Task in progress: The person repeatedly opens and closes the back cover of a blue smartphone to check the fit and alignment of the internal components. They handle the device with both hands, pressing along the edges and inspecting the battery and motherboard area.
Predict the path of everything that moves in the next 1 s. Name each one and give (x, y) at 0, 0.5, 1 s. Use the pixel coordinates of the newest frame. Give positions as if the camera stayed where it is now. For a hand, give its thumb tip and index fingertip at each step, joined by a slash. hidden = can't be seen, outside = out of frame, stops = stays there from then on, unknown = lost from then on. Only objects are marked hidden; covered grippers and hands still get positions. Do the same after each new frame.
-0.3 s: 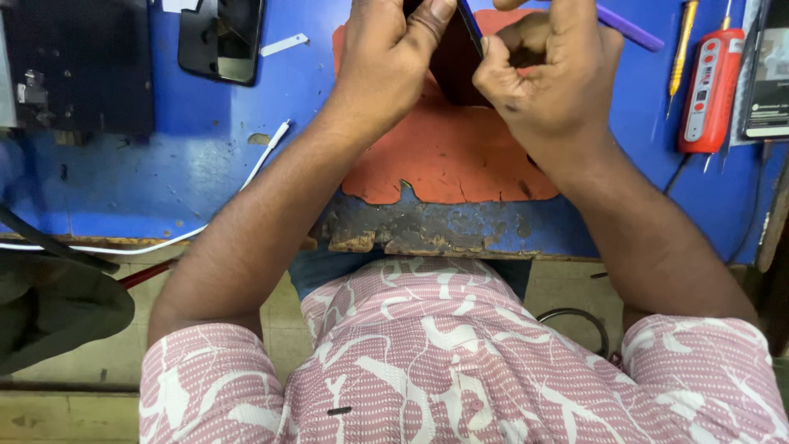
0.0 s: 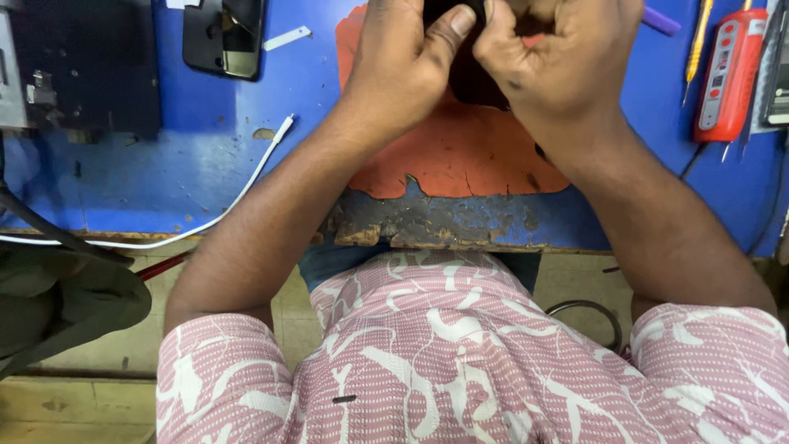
left hand: (463, 20)/outside (492, 59)/outside unknown
right hand: (499, 5)/(526, 38) outside/(531, 38) outside/(533, 5)

